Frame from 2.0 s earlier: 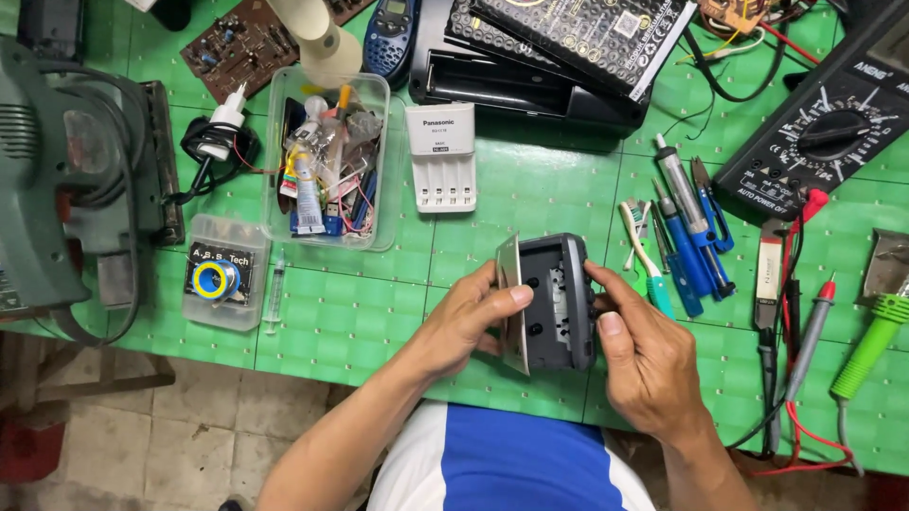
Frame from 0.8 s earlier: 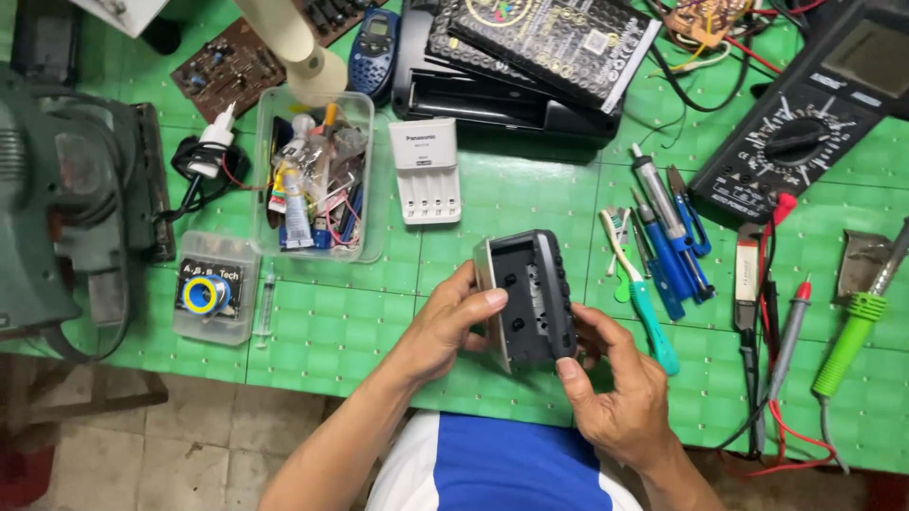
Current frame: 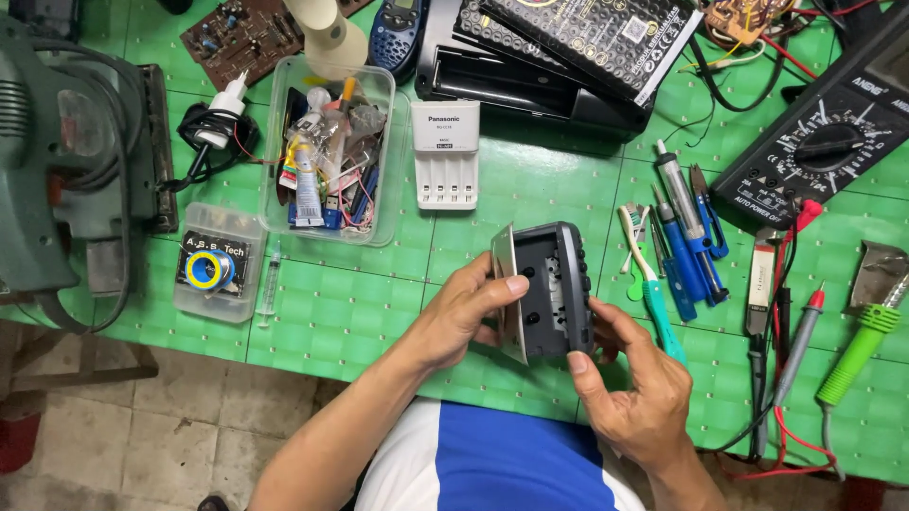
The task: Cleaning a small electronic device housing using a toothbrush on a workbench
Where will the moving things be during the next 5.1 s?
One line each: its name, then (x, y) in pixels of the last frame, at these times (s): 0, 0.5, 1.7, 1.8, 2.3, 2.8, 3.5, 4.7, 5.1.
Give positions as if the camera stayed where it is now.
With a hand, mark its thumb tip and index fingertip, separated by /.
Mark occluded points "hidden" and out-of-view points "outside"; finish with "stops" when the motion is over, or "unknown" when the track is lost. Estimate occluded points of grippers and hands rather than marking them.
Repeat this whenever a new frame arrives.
left hand: (521, 281)/(532, 272) (522, 283)/(535, 272) (527, 290)/(544, 261) (525, 290)/(544, 259) (525, 290)/(542, 261) (520, 292)/(538, 273) (525, 261)/(537, 276) (524, 269)/(543, 264) (525, 271)/(544, 265)
right hand: (577, 355)/(601, 302) (579, 354)/(599, 307) (582, 358)/(620, 304) (581, 359)/(619, 304) (580, 359)/(618, 303) (576, 365)/(617, 305) (587, 346)/(624, 290) stops

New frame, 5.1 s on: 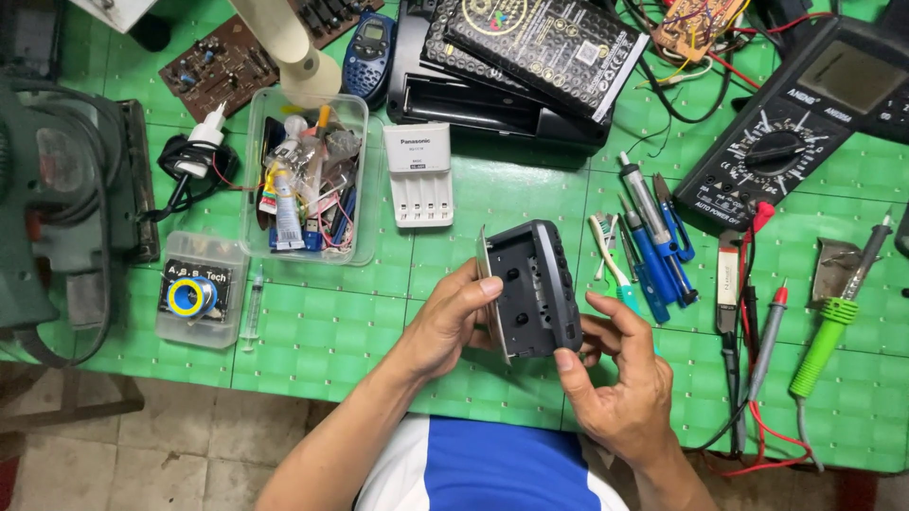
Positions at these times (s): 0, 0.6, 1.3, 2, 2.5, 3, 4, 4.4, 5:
left hand: (497, 282)/(518, 275) (495, 280)/(516, 272) (494, 278)/(513, 259) (493, 276)/(512, 257) (494, 276)/(512, 257) (493, 276)/(512, 261) (493, 287)/(513, 274) (495, 286)/(514, 265) (489, 280)/(508, 266)
right hand: (562, 353)/(597, 298) (560, 351)/(594, 297) (505, 370)/(521, 304) (508, 365)/(523, 302) (506, 362)/(521, 298) (504, 364)/(521, 298) (540, 336)/(579, 256) (521, 340)/(552, 246) (538, 353)/(561, 266)

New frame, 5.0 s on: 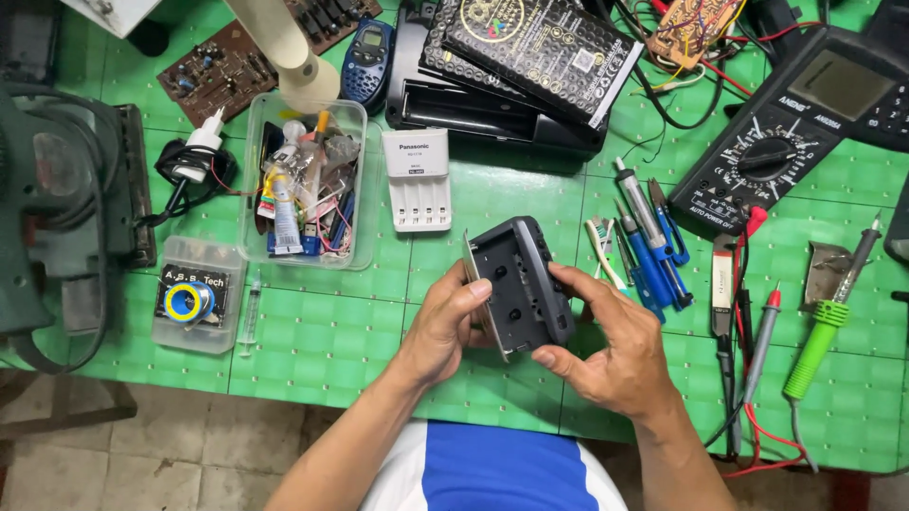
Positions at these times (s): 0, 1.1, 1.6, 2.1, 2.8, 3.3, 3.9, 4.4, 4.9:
left hand: (486, 284)/(505, 270) (477, 281)/(500, 265) (477, 280)/(500, 264) (476, 280)/(501, 264) (499, 300)/(513, 264) (499, 299)/(514, 264) (499, 298)/(514, 263) (499, 297)/(515, 267) (489, 294)/(506, 262)
right hand: (536, 356)/(558, 270) (539, 350)/(570, 281) (539, 349)/(569, 280) (537, 349)/(568, 279) (527, 313)/(505, 273) (530, 312)/(505, 269) (530, 313)/(505, 268) (530, 314)/(507, 269) (541, 313)/(528, 278)

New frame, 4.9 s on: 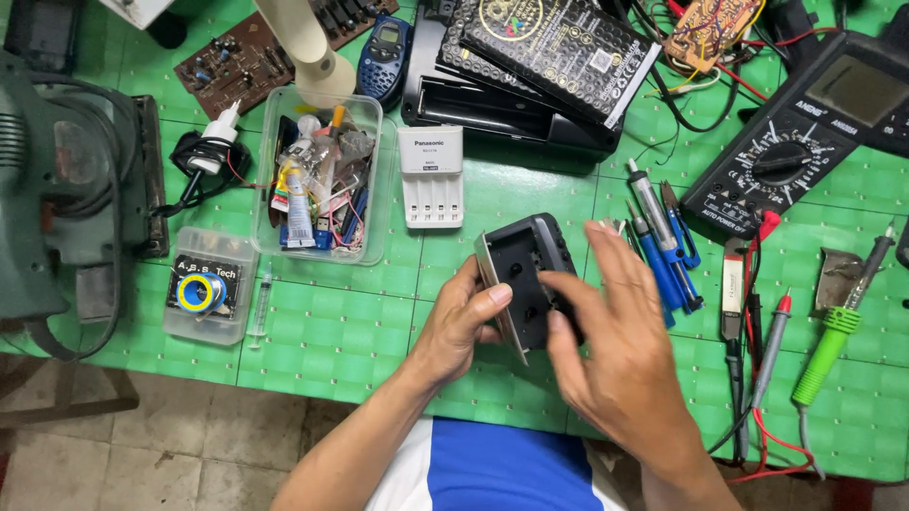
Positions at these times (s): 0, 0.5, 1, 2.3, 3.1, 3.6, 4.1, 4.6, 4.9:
left hand: (505, 290)/(520, 260) (481, 262)/(514, 267) (482, 262)/(515, 267) (477, 262)/(525, 265) (473, 275)/(523, 274) (467, 282)/(510, 271) (468, 286)/(507, 272) (480, 298)/(503, 280) (482, 311)/(499, 281)
right hand: (558, 310)/(546, 275) (578, 329)/(585, 289) (577, 329)/(585, 288) (580, 298)/(595, 257) (574, 310)/(590, 275) (568, 317)/(584, 282) (568, 318)/(586, 283) (571, 329)/(585, 287) (573, 328)/(589, 289)

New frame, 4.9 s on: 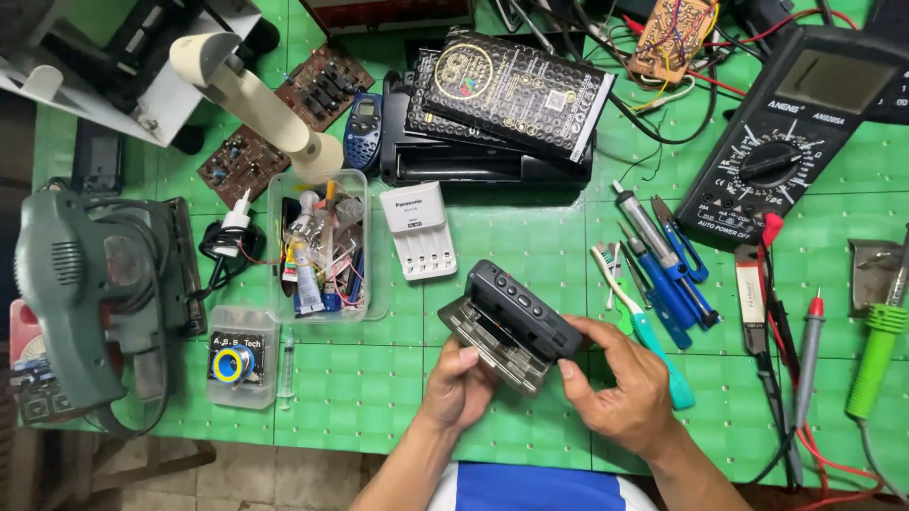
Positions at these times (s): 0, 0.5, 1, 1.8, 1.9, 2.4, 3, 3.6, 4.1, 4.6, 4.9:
left hand: (478, 352)/(495, 319) (485, 328)/(501, 301) (486, 326)/(501, 297) (480, 333)/(500, 308) (479, 333)/(500, 309) (476, 337)/(498, 314) (475, 337)/(499, 313) (476, 336)/(501, 314) (498, 332)/(505, 292) (482, 317)/(502, 294) (484, 316)/(501, 292)
right hand: (564, 362)/(575, 321) (570, 348)/(582, 308) (570, 346)/(582, 308) (563, 354)/(576, 314) (565, 356)/(575, 315) (560, 359)/(572, 317) (558, 359)/(570, 318) (560, 358)/(571, 317) (562, 323)/(546, 277) (541, 315)/(520, 268) (544, 310)/(522, 267)

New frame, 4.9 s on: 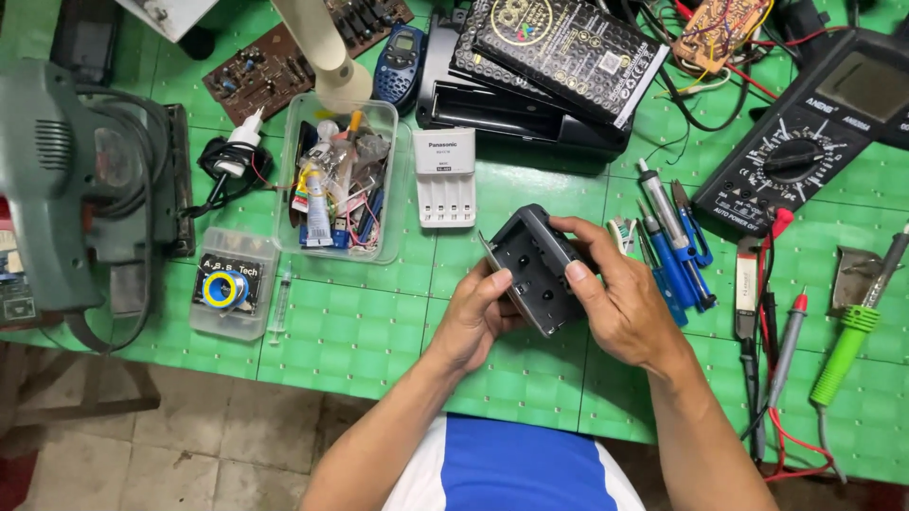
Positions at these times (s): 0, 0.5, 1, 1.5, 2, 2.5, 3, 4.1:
left hand: (509, 270)/(521, 251) (511, 273)/(521, 254) (510, 274)/(522, 255) (510, 275)/(523, 252) (511, 275)/(523, 254) (498, 281)/(518, 256) (510, 292)/(522, 252) (516, 293)/(525, 257)
right hand: (579, 266)/(558, 223) (572, 272)/(556, 224) (569, 275)/(556, 225) (568, 274)/(557, 223) (559, 282)/(554, 227) (558, 308)/(579, 252) (567, 305)/(582, 265) (569, 299)/(598, 263)

